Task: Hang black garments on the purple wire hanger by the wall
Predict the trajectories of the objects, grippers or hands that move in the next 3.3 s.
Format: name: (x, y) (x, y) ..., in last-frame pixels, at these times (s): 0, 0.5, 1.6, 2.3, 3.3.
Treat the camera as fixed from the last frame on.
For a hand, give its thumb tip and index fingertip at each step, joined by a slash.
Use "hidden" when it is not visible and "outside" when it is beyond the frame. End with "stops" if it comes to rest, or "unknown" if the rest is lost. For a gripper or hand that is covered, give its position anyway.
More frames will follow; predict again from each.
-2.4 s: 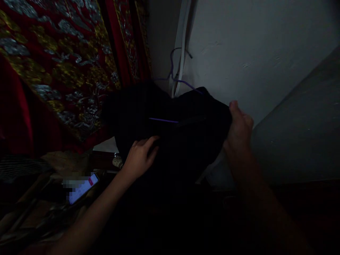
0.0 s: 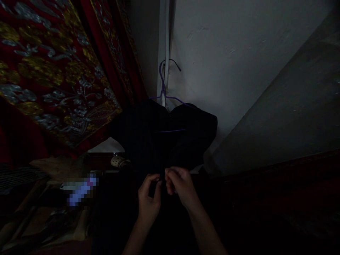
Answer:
black garment: (161, 152) (160, 153) (152, 164) (163, 201) (155, 185)
left hand: (159, 180)/(160, 176) (155, 163)/(156, 155) (105, 150)/(105, 144) (164, 167)/(168, 168) (131, 176)/(128, 176)
right hand: (165, 165)/(167, 176) (173, 111)/(172, 122) (165, 166)/(164, 177) (158, 182)/(156, 167) (178, 133)/(175, 133)

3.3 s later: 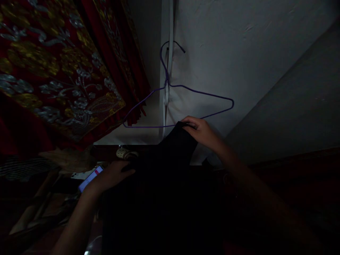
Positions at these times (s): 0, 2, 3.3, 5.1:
black garment: (159, 177) (169, 154) (179, 188) (156, 147)
purple wire hanger: (171, 96) (164, 93) (188, 158) (171, 89)
left hand: (135, 168)/(133, 168) (126, 106)/(127, 105) (203, 141)/(225, 113) (150, 163)/(149, 167)

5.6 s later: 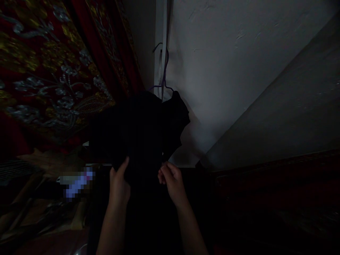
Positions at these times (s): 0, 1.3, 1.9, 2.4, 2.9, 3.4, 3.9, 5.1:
black garment: (146, 149) (158, 159) (154, 154) (155, 152) (155, 194) (157, 215) (155, 193) (154, 176)
left hand: (128, 158)/(126, 157) (153, 143)/(154, 135) (140, 98)/(142, 102) (120, 149)/(123, 153) (147, 156)/(150, 161) (159, 170)/(162, 172) (148, 178)/(151, 177) (115, 136)/(110, 143)
right hand: (161, 162)/(160, 173) (156, 114)/(156, 126) (159, 127)/(159, 135) (164, 155)/(166, 166) (162, 169)/(165, 179) (156, 179)/(148, 168) (167, 158)/(164, 162) (183, 127)/(190, 133)

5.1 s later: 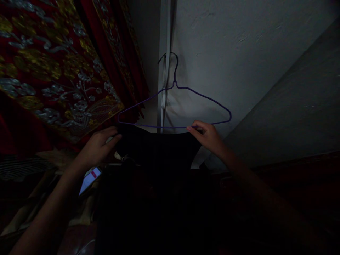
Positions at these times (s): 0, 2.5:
black garment: (159, 174) (184, 136)
purple wire hanger: (175, 96) (192, 60)
left hand: (123, 135)/(118, 142) (136, 84)/(133, 69)
right hand: (187, 127)/(194, 133) (258, 98)/(238, 114)

